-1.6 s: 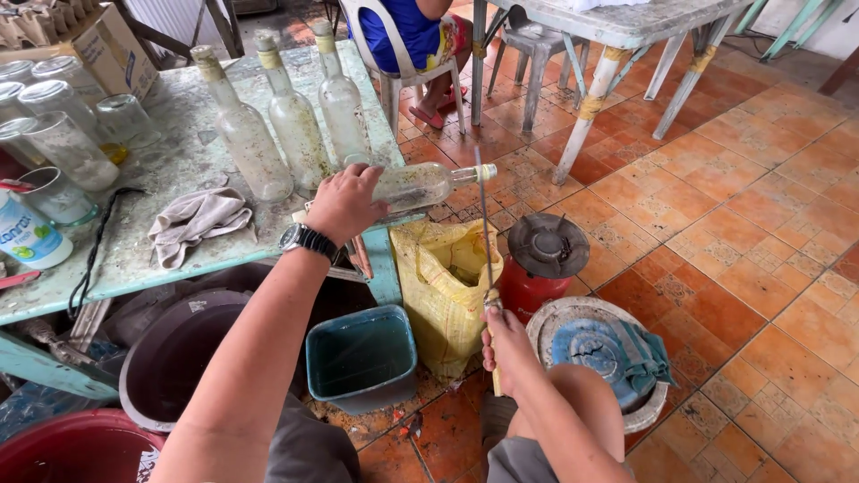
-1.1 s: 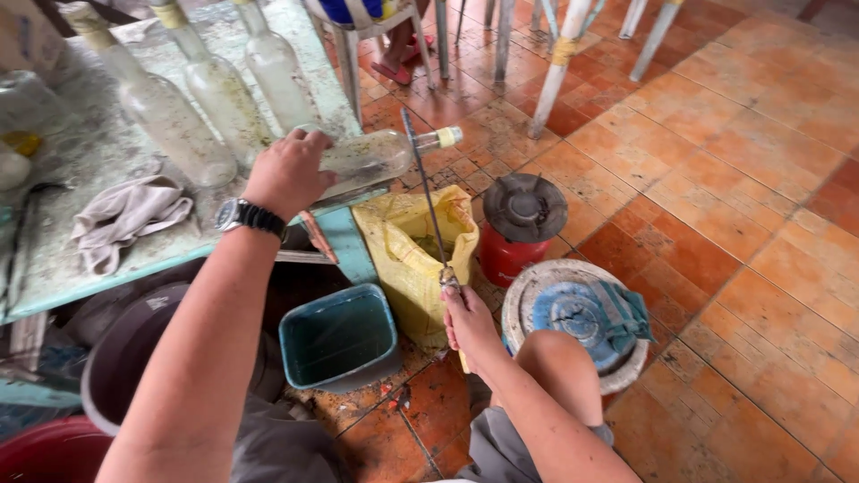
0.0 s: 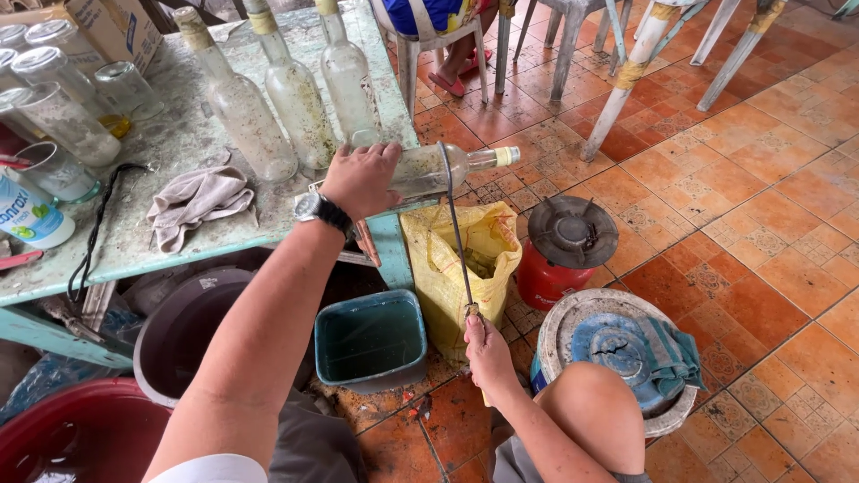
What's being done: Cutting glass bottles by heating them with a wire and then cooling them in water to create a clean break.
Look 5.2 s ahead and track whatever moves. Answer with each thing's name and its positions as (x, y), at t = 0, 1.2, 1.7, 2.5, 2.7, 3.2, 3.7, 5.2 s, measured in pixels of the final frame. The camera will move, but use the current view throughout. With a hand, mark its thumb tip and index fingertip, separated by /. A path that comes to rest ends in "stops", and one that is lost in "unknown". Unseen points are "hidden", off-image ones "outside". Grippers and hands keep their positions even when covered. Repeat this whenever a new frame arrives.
left hand: (402, 200)/(399, 142) (398, 199)/(396, 148) (394, 194)/(392, 145) (404, 197)/(394, 153) (403, 199)/(395, 151) (395, 194)/(392, 158) (398, 196)/(394, 156) (389, 191)/(391, 149)

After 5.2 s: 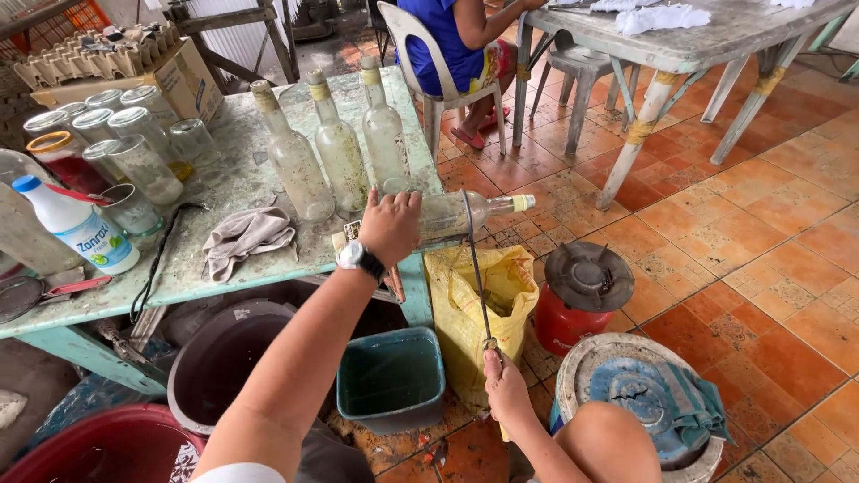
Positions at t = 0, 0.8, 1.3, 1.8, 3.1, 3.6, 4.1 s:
left hand: (415, 231)/(418, 195) (417, 235)/(417, 194) (416, 234)/(417, 194) (417, 233)/(416, 196) (413, 232)/(416, 194) (406, 247)/(416, 196) (413, 239)/(415, 194)

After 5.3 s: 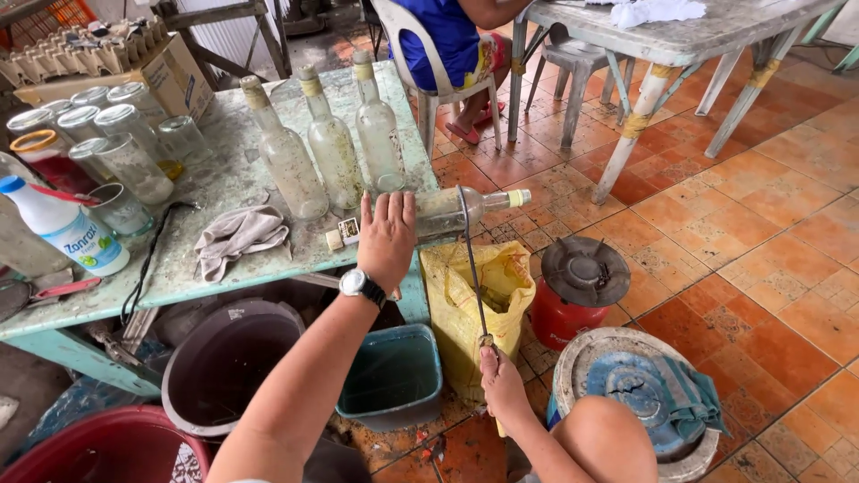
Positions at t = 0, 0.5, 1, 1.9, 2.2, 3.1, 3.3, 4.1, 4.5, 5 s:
clear glass bottle: (438, 211) (438, 208) (439, 210) (437, 213) (438, 214) (434, 212) (434, 209) (436, 212) (427, 222) (354, 343)
metal rod with wire loop and handle: (481, 307) (480, 305) (480, 307) (481, 310) (481, 311) (480, 308) (480, 304) (520, 312) (519, 309) (523, 284)
left hand: (403, 256)/(409, 192) (417, 234)/(411, 191) (411, 232)/(414, 188) (417, 237)/(414, 191) (416, 236)/(415, 190) (411, 234)/(411, 193) (411, 235)/(411, 191) (409, 244)/(408, 196) (409, 255)/(391, 207) (335, 378)/(327, 323)
right hand: (485, 347)/(483, 372) (485, 345)/(485, 371) (486, 346)/(485, 373) (487, 347)/(483, 372) (486, 347)/(485, 375) (486, 348)/(485, 375) (486, 347)/(484, 373) (519, 339)/(501, 364) (520, 337)/(502, 363) (523, 333)/(505, 353)

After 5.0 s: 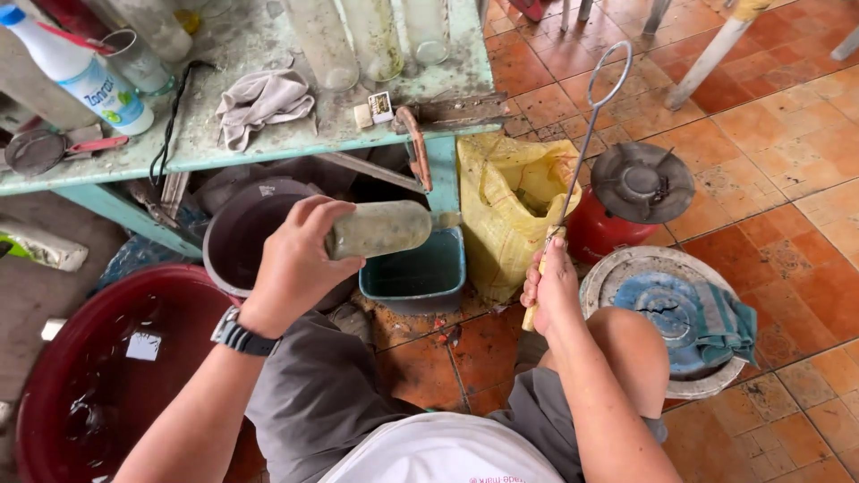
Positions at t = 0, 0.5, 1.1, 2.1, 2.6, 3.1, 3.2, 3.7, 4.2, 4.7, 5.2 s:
clear glass bottle: (380, 228) (407, 257) (391, 236) (341, 219) (339, 226) (341, 227) (343, 227) (343, 225) (343, 224) (340, 224) (311, 216)
metal rod with wire loop and handle: (570, 186) (568, 180) (575, 174) (676, 160) (663, 246) (654, 245) (654, 246) (652, 248) (651, 247) (647, 248) hidden
left hand: (359, 261)/(353, 204) (394, 255)/(406, 235) (379, 243)/(387, 216) (334, 244)/(316, 202) (328, 251)/(314, 211) (330, 250)/(317, 213) (332, 249)/(318, 212) (332, 248)/(318, 209) (332, 247)/(317, 208) (330, 245)/(316, 208) (303, 236)/(276, 204)
right hand: (560, 239)/(537, 258) (556, 235)/(532, 255) (560, 232)/(537, 250) (660, 253)/(674, 252) (662, 294)/(677, 293) (652, 296)/(667, 294) (651, 296)/(666, 295) (647, 301)/(668, 297) (642, 300)/(668, 296) (648, 273)/(667, 270) (486, 278)/(488, 269)

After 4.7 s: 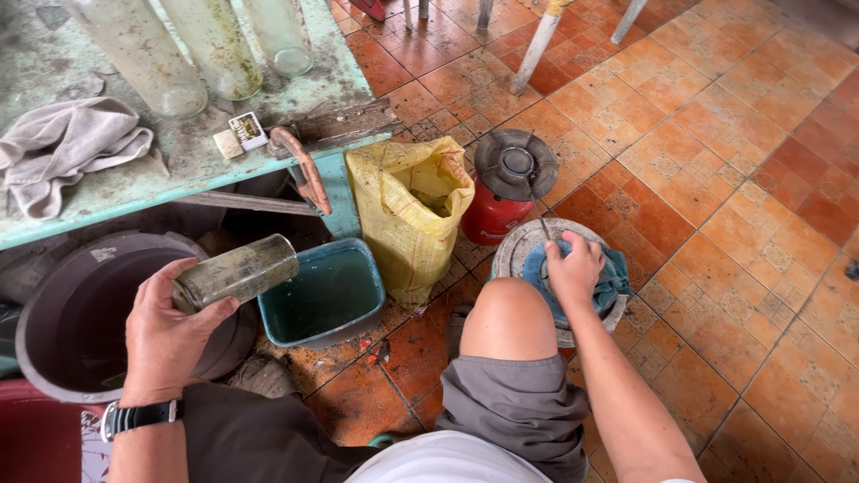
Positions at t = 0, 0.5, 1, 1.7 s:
clear glass bottle: (236, 274) (194, 274) (9, 481) outside
left hand: (231, 302)/(197, 262) (190, 301)/(138, 271) outside outside
right hand: (550, 242)/(562, 235) (414, 286)/(412, 277) (406, 307)/(413, 298) (423, 306)/(428, 297)

